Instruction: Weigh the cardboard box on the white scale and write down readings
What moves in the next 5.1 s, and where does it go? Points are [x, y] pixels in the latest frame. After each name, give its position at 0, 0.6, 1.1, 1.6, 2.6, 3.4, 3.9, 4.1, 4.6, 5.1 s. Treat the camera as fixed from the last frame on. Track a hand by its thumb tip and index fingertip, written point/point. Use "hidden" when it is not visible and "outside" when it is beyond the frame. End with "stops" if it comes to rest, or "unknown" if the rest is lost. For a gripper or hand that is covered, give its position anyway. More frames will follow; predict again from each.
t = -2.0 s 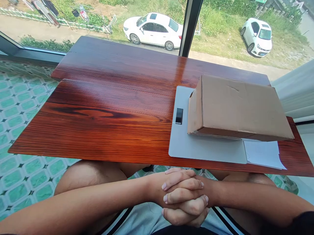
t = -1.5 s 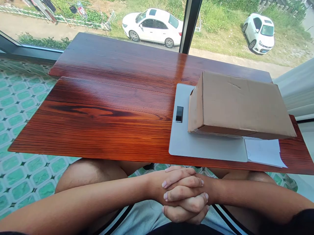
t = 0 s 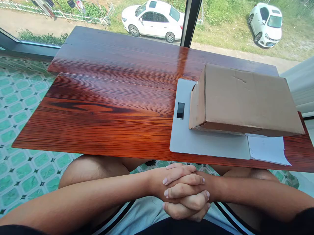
left hand: [171, 165]/[158, 177] [169, 167]/[160, 181] [166, 164]/[163, 170] [166, 167]/[166, 169] [166, 165]/[163, 172] [167, 165]/[166, 172] [166, 166]/[168, 171] [166, 166]/[167, 172] [168, 165]/[169, 172] [173, 163]/[176, 188]
right hand: [196, 170]/[209, 181] [193, 166]/[207, 179] [196, 173]/[209, 182] [192, 166]/[209, 184] [194, 167]/[209, 184] [198, 176]/[209, 184] [199, 175]/[209, 184] [199, 175]/[208, 184] [200, 175]/[208, 185] [191, 178]/[209, 181]

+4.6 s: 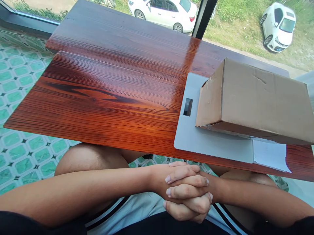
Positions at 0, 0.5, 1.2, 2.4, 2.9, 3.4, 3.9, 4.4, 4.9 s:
brown cardboard box: [256, 102] [256, 102] [256, 102] [256, 102] [256, 102] [256, 102] [256, 102] [256, 102] [249, 108]
left hand: [171, 162]/[169, 168] [174, 160]/[174, 184] [172, 163]/[183, 175] [188, 150]/[191, 153] [221, 154]/[222, 155] [237, 183]/[234, 159] unknown
right hand: [203, 175]/[211, 186] [195, 178]/[213, 182] [199, 169]/[215, 176] [198, 164]/[212, 176] [205, 165]/[213, 174] [208, 144]/[205, 144] outside outside [305, 119]/[278, 118]

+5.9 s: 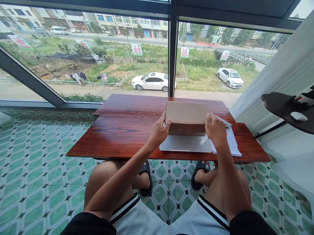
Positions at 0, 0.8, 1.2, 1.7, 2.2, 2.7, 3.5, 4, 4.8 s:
brown cardboard box: [186, 117] [153, 111] [146, 111] [142, 114] [143, 115] [142, 118] [139, 120] stops
left hand: [169, 119]/[168, 110] [127, 107]/[130, 102] [120, 106]/[121, 100] [117, 109]/[120, 103] [118, 110]/[121, 105] [116, 114]/[120, 109] [115, 120]/[117, 116] [119, 113]/[116, 98] [168, 135]/[178, 136]
right hand: [208, 115]/[205, 120] [163, 126]/[175, 120] [159, 132]/[167, 121] [155, 133]/[161, 123] [156, 133]/[161, 122] [155, 133]/[161, 117] [154, 138]/[159, 117] [165, 133]/[166, 115] [213, 119]/[205, 117]

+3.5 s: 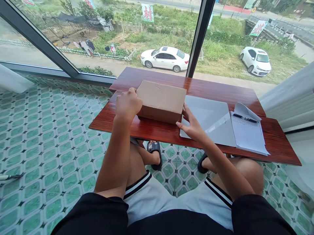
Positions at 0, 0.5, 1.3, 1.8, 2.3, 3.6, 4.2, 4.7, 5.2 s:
black pen: [244, 118] [244, 118] [244, 118] [244, 118] [245, 117] [261, 123] [257, 121] stops
left hand: [135, 97]/[135, 93] [141, 90]/[138, 69] [199, 123]/[211, 126] [216, 147]/[225, 150] [248, 155]/[258, 151] [248, 157]/[242, 153] [246, 156]/[240, 153] stops
right hand: [177, 123]/[183, 100] [189, 119]/[191, 99] [247, 111]/[236, 107] [246, 115]/[244, 111] [241, 118]/[241, 116] [236, 117]/[239, 123] stops

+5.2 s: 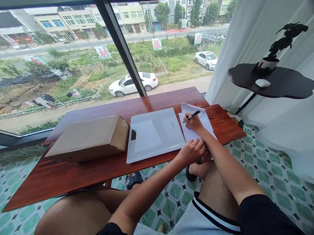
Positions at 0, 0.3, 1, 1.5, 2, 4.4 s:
left hand: [204, 149]/[200, 149] [203, 149]/[201, 149] [204, 149]/[201, 148] [204, 149]/[202, 147] [201, 158]/[206, 150] [57, 149]/[57, 148]
right hand: [183, 117]/[188, 121] [184, 117]/[188, 121] [189, 112]/[188, 111] [195, 114]/[194, 111] [196, 115]/[198, 114] [108, 158]/[113, 137]

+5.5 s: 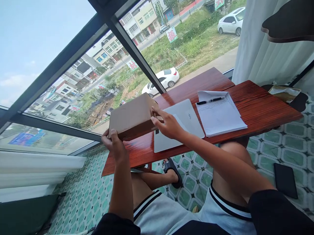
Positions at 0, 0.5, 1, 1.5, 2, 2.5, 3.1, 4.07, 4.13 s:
brown cardboard box: [133, 117] [157, 113] [168, 113] [170, 115] [166, 113] stops
right hand: [151, 119]/[150, 109] [171, 105]/[174, 104] [185, 100]/[187, 104] [187, 102]/[190, 100] [172, 108]/[176, 102] [151, 154]/[159, 154] [154, 162]/[162, 160] [157, 160]/[167, 157] [157, 159]/[166, 157]

